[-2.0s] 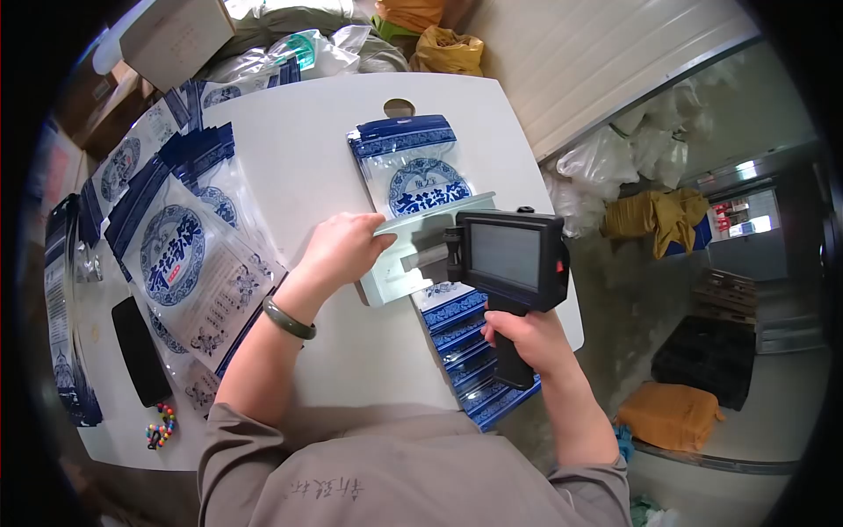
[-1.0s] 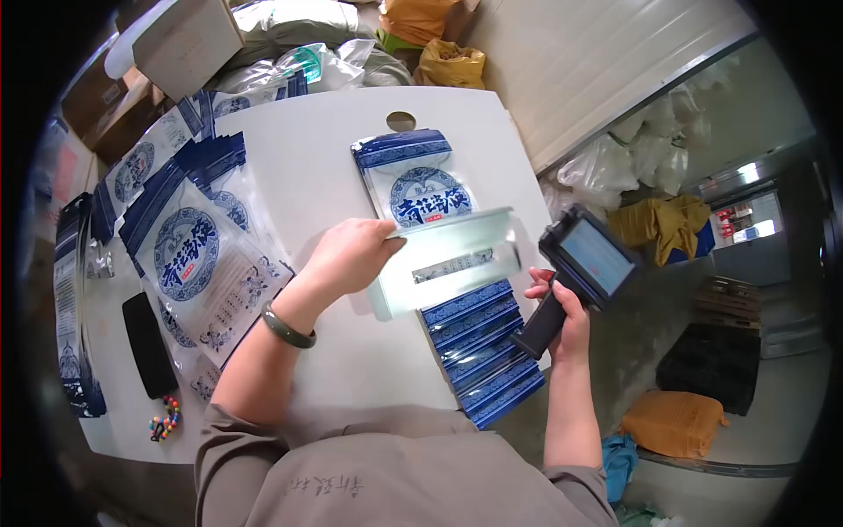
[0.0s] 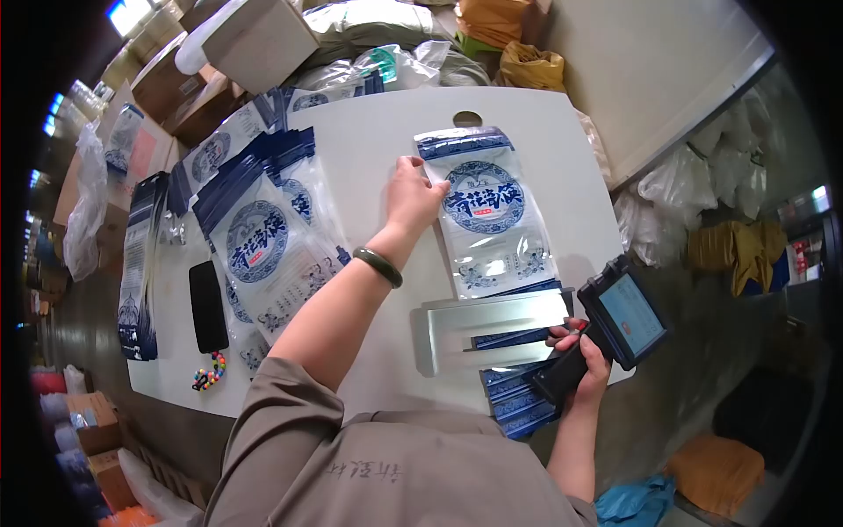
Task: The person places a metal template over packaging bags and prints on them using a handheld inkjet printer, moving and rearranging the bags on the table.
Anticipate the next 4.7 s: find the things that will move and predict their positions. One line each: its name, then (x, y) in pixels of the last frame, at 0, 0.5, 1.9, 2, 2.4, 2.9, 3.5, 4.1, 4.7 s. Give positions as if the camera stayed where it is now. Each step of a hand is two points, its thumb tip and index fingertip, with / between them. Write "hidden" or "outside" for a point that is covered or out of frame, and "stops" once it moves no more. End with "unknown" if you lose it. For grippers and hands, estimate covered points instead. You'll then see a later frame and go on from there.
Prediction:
black handheld inkjet printer: (610, 329) (608, 327) (616, 330) (619, 332) (615, 328) (610, 311) (501, 258) (611, 261) (616, 337)
slotted metal template: (497, 333) (503, 333) (508, 327) (500, 290) (495, 243) (490, 243) (443, 249) (486, 242) (502, 337)
blue and white packaging bag: (487, 217) (277, 264) (254, 238) stops
left hand: (448, 184)/(423, 163) (229, 245)/(223, 235) (456, 326)/(460, 312) (442, 287)/(448, 276) (450, 238)/(439, 236) (445, 236)/(423, 232) (441, 238)/(425, 229) (442, 234)/(427, 230) (456, 247)/(427, 263)
right hand: (587, 339)/(577, 321) (589, 337)/(574, 319) (596, 341)/(584, 320) (596, 339)/(584, 320) (589, 338)/(579, 320) (584, 332)/(575, 313) (492, 301)/(496, 300) (587, 280)/(588, 274) (590, 350)/(578, 328)

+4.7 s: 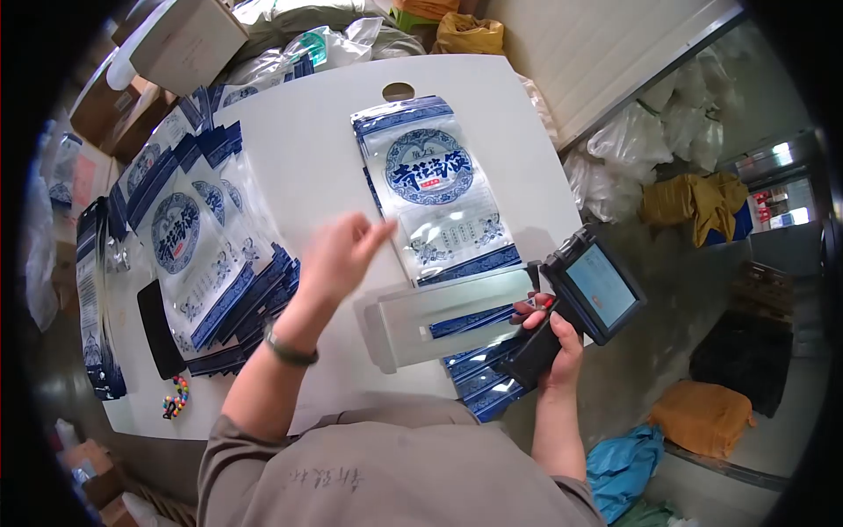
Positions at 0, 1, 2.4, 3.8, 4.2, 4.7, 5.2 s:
black handheld inkjet printer: (582, 302) (570, 301) (579, 301) (447, 218) (468, 213) (588, 256) (577, 286)
slotted metal template: (458, 316) (449, 322) (430, 239) (381, 226) (392, 224) (430, 254) (460, 327)
blue and white packaging bag: (437, 191) (192, 251) stops
left hand: (395, 226)/(367, 247) (158, 256)/(141, 244) (351, 246)/(351, 250) (369, 202)/(362, 199) (369, 203)/(363, 200) (377, 233)/(364, 232) (395, 180)/(366, 193)
right hand: (556, 318)/(540, 296) (546, 320)/(532, 297) (553, 319)/(538, 294) (438, 270)/(439, 268) (459, 252)/(467, 252) (562, 273)/(545, 257) (549, 303)/(538, 287)

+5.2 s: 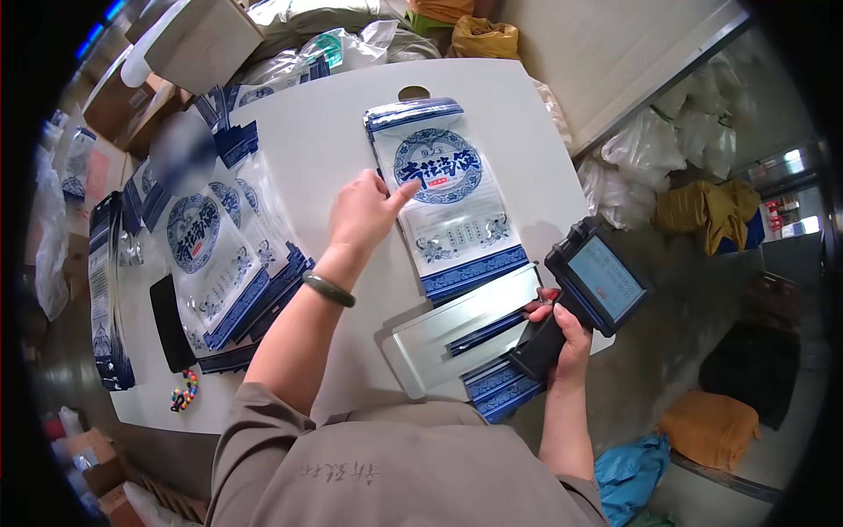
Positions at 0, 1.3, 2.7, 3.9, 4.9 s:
black handheld inkjet printer: (587, 294) (582, 292) (589, 293) (477, 226) (585, 301)
slotted metal template: (470, 331) (476, 332) (450, 221) (404, 239) (465, 326)
left hand: (409, 184)/(381, 196) (352, 233)/(335, 217) (399, 212)/(387, 206) (397, 212)/(385, 211) (413, 226)/(386, 243)
right hand: (559, 309)/(548, 293) (563, 310)/(548, 292) (564, 309)/(551, 293) (473, 266)/(478, 265) (560, 317)/(546, 300)

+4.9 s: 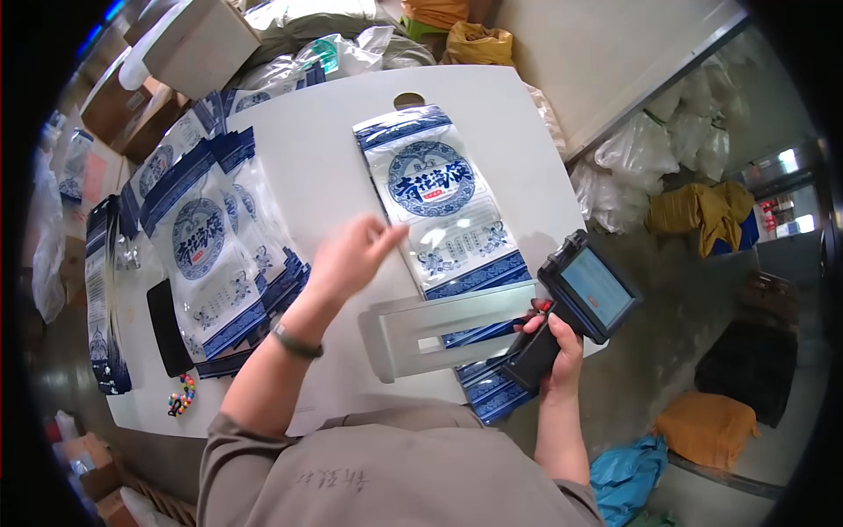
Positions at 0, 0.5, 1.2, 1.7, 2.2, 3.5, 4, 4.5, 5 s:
black handheld inkjet printer: (578, 303) (571, 304) (566, 304) (568, 303) (571, 299) (571, 298) (487, 253) (468, 237) (591, 269)
slotted metal template: (460, 329) (454, 331) (453, 332) (454, 332) (455, 329) (444, 227) (418, 234) (405, 245) (441, 278)
blue and white packaging bag: (440, 203) (433, 205) (267, 214) (202, 263) stops
left hand: (408, 231)/(381, 248) (387, 187)/(376, 203) (204, 217)/(168, 193) (164, 256)/(141, 246) (443, 268)/(449, 222) (397, 218)/(385, 217) (395, 217)/(384, 221) (395, 218)/(385, 221) (384, 268)/(369, 271)
right hand: (553, 319)/(540, 303) (544, 321)/(536, 300) (548, 319)/(534, 303) (547, 318)/(534, 301) (550, 321)/(537, 300) (546, 318)/(532, 302) (471, 297)/(470, 285) (468, 274)/(472, 274) (570, 288)/(552, 274)

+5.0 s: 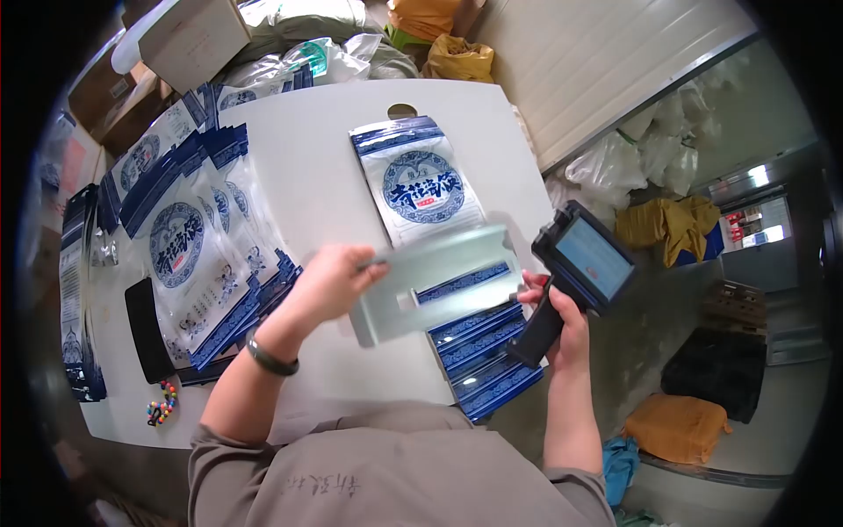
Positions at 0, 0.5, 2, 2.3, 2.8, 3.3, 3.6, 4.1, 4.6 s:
black handheld inkjet printer: (574, 274) (554, 306) (557, 305) (555, 304) (551, 297) (478, 256) (454, 248) (471, 233) (574, 267)
slotted metal template: (437, 282) (442, 324) (444, 307) (429, 232) (421, 234) (402, 240) (383, 244) (395, 245) (435, 269)
left hand: (384, 272)/(367, 275) (401, 199)/(368, 206) (395, 294)/(387, 289) (382, 218)/(370, 221) (378, 223)/(368, 223) (380, 218)/(369, 217) (379, 219)/(371, 218) (379, 220)/(368, 220) (380, 256)/(367, 260)
right hand: (556, 291)/(538, 279) (531, 321)/(517, 307) (539, 321)/(523, 308) (536, 320)/(520, 306) (532, 322)/(513, 309) (462, 296)/(460, 286) (446, 290)/(444, 278) (468, 269)/(472, 265) (552, 283)/(535, 270)

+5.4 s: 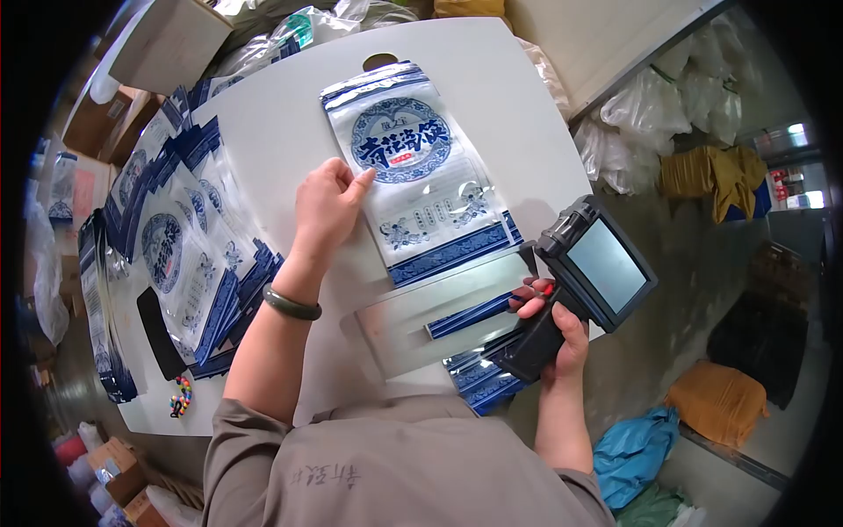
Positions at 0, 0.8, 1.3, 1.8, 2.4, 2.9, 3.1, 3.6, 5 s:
black handheld inkjet printer: (585, 283) (591, 289) (582, 280) (586, 282) (580, 286) (575, 285) (579, 284) (580, 283) (502, 228)
slotted metal template: (448, 314) (469, 342) (449, 314) (412, 202) (433, 226) (420, 211) (420, 181) (413, 201) (397, 203)
blue and white packaging bag: (415, 171) (174, 255) stops
left hand: (373, 173)/(351, 189) (142, 270)/(138, 263) (351, 337)/(360, 294) (333, 202)/(328, 212) (386, 217)/(377, 208) (369, 198)/(362, 193) (353, 184)/(355, 182) (354, 188)/(347, 190) (352, 184)/(347, 187)
right hand: (560, 309)/(539, 280) (577, 325)/(559, 294) (559, 309)/(540, 281) (562, 303)/(541, 278) (569, 297)/(545, 276) (572, 299)/(547, 277) (572, 295)/(547, 277) (570, 296)/(544, 276) (476, 279)/(479, 264)

